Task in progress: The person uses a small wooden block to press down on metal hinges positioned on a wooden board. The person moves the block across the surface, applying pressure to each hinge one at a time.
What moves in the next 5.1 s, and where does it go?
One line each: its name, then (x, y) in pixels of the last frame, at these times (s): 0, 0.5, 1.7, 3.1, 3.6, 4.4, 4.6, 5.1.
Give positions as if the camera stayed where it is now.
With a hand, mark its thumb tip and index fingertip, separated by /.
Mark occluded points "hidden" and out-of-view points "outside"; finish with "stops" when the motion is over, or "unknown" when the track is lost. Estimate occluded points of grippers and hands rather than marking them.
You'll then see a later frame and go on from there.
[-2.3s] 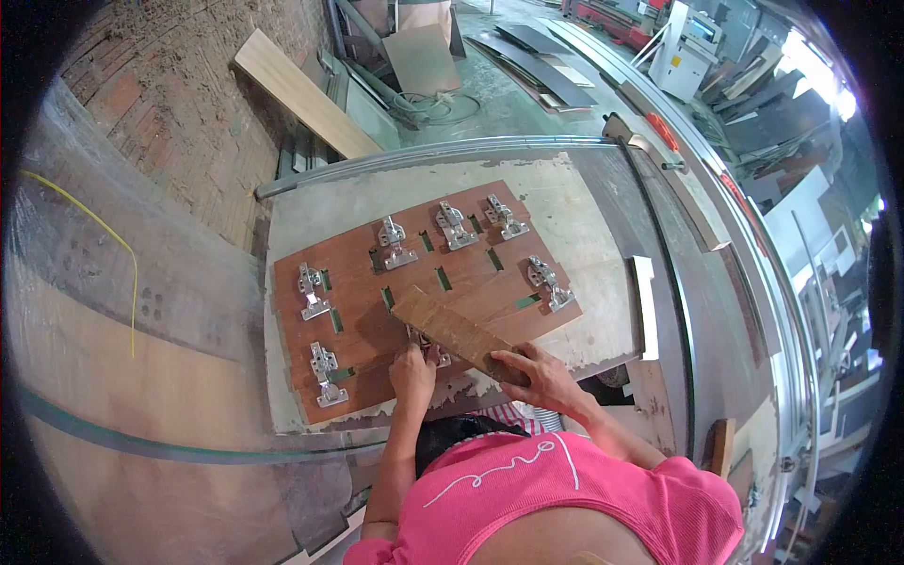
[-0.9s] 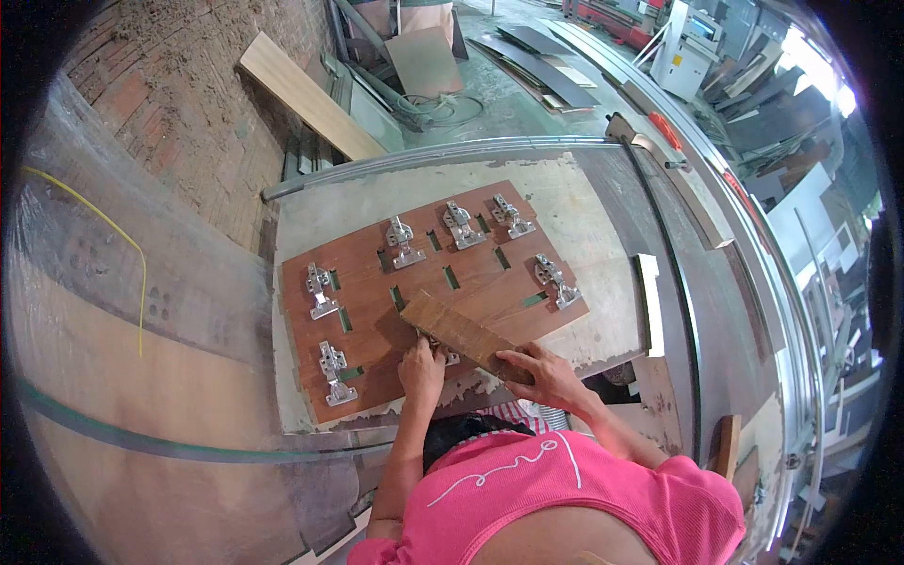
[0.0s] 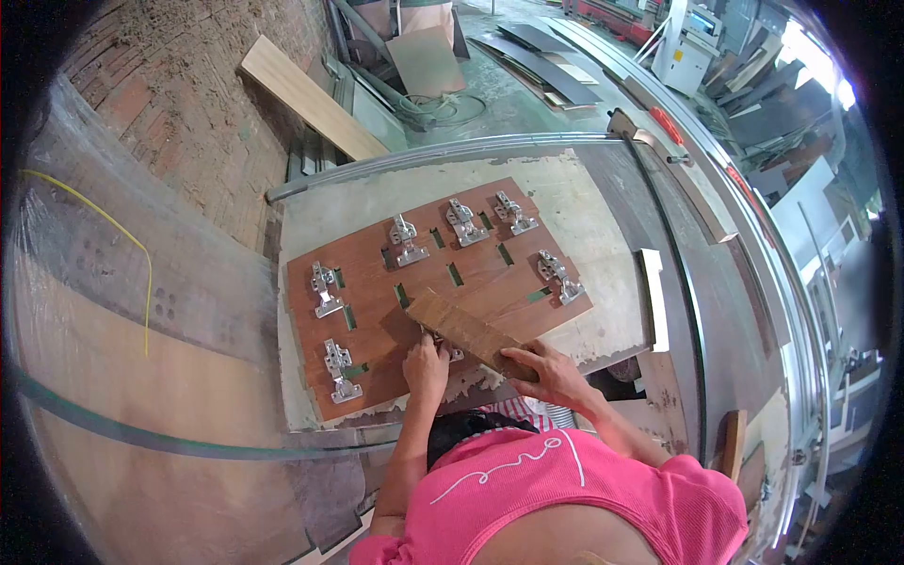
small brown wooden block: (472, 335) (514, 303) (611, 281) (607, 289) stops
left hand: (446, 342)/(432, 344) (453, 334)/(425, 316) (577, 296)/(559, 283) (572, 302)/(558, 290) stops
right hand: (517, 385)/(506, 351) (556, 355)/(552, 320) (633, 329)/(631, 302) (632, 339)/(630, 309) stops

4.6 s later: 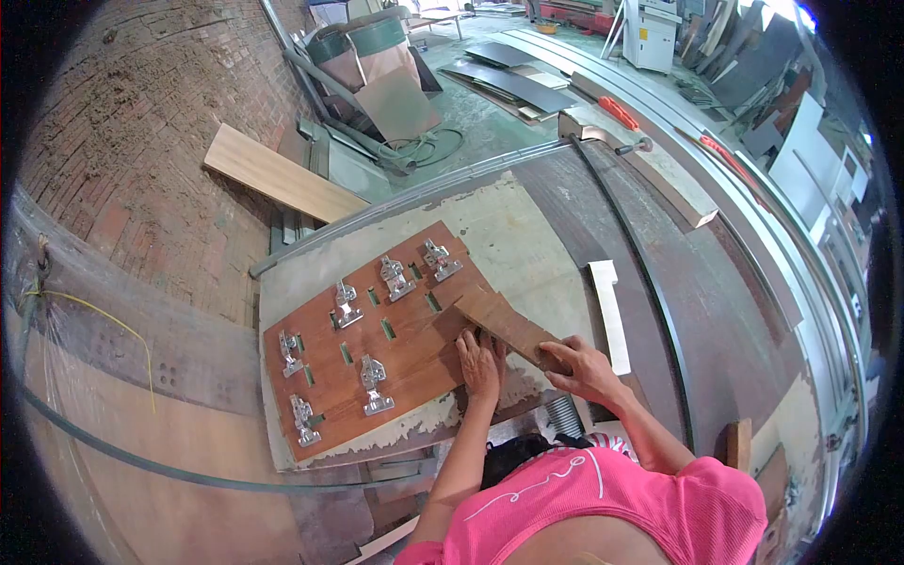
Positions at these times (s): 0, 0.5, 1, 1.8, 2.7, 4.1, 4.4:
small brown wooden block: (513, 331) (514, 330) (513, 330) (512, 332) (511, 332) (453, 262) (453, 259)
left hand: (497, 342)/(481, 332) (498, 341)/(481, 330) (500, 342)/(481, 332) (499, 345)/(482, 332) (498, 343)/(480, 334) (473, 318)/(460, 309) (473, 320)/(461, 312)
right hand: (551, 378)/(546, 345) (552, 378)/(546, 344) (552, 377)/(547, 345) (550, 379)/(545, 346) (551, 379)/(545, 346) (481, 287)/(477, 264) (477, 287)/(475, 266)

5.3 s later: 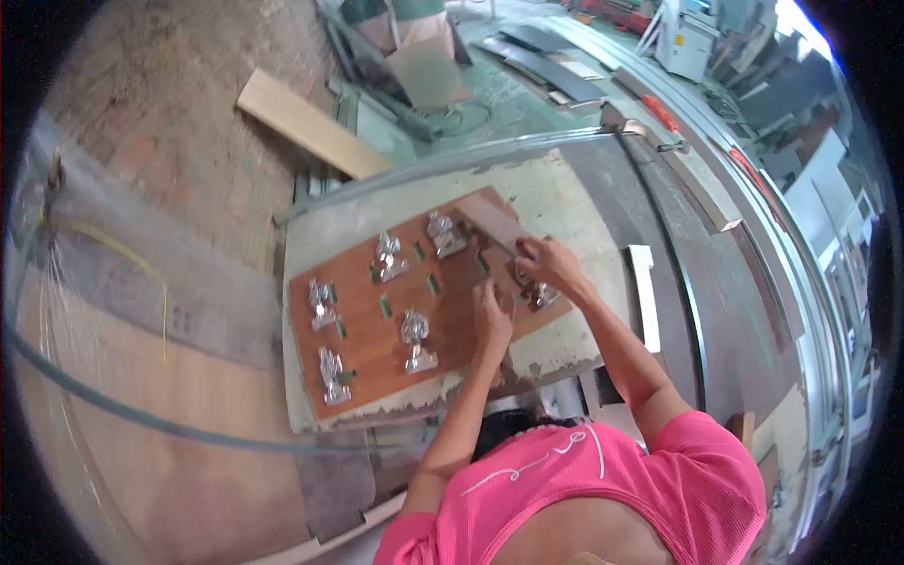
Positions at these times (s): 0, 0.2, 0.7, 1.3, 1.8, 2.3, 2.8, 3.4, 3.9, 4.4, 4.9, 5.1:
small brown wooden block: (497, 227) (476, 231) (455, 243) (452, 246) (450, 246) (451, 243) (450, 241) (398, 249) (391, 254) (394, 255) (395, 257) (401, 267)
left hand: (511, 292)/(493, 274) (502, 299)/(480, 280) (512, 322)/(491, 296) (517, 327)/(494, 298) (516, 329)/(494, 301) (516, 332)/(494, 304) (514, 333)/(493, 303) (467, 312)/(443, 287) (448, 311)/(430, 293) (448, 313)/(432, 295) stops
right hand: (519, 263)/(521, 240) (501, 265)/(504, 240) (476, 277)/(481, 252) (475, 283)/(478, 256) (475, 283)/(477, 257) (476, 282)/(478, 256) (477, 283)/(481, 256) (427, 288)/(428, 259) (416, 293)/(419, 266) (420, 294)/(422, 267) (420, 296)/(420, 269) (424, 300)/(425, 274)

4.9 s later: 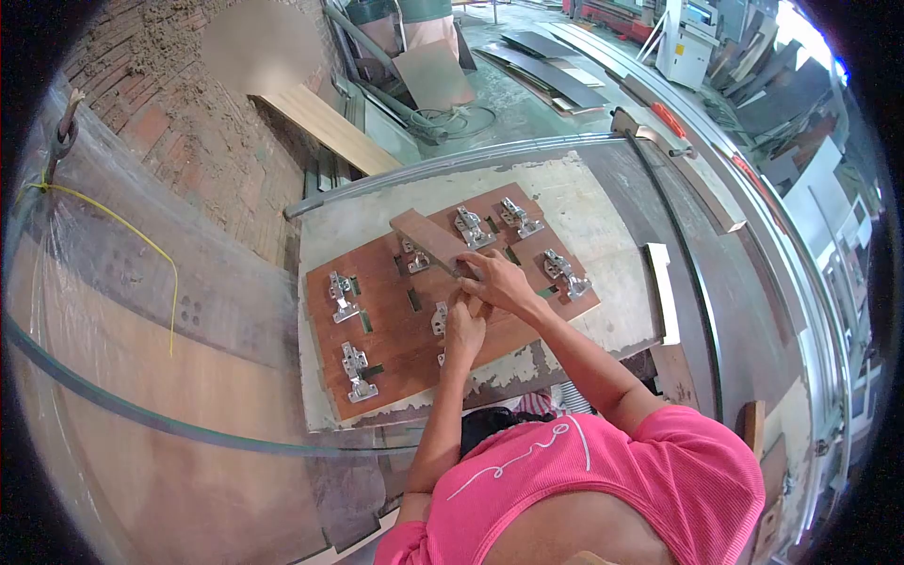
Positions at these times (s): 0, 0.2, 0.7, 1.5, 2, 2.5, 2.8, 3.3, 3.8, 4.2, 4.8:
small brown wooden block: (436, 244) (440, 256) (362, 272) (343, 306) (348, 307) (376, 365) (380, 367) (376, 364) (400, 330) (472, 319) (483, 329)
left hand: (489, 306)/(470, 289) (489, 308)/(472, 292) (425, 316)/(411, 304) (402, 334)/(394, 329) (406, 340)/(399, 338) (457, 399)/(462, 389) (456, 405)/(461, 396) (454, 402)/(458, 391) (479, 384)/(480, 370) (518, 366)/(522, 354) (523, 366)/(529, 361)
right hand: (463, 284)/(461, 258) (465, 289)/(464, 264) (394, 302)/(390, 275) (370, 330)/(371, 299) (380, 330)/(379, 302) (432, 387)/(413, 361) (433, 392)/(415, 367) (430, 390)/(412, 364) (458, 370)/(444, 340) (518, 366)/(512, 334) (531, 370)/(520, 339)

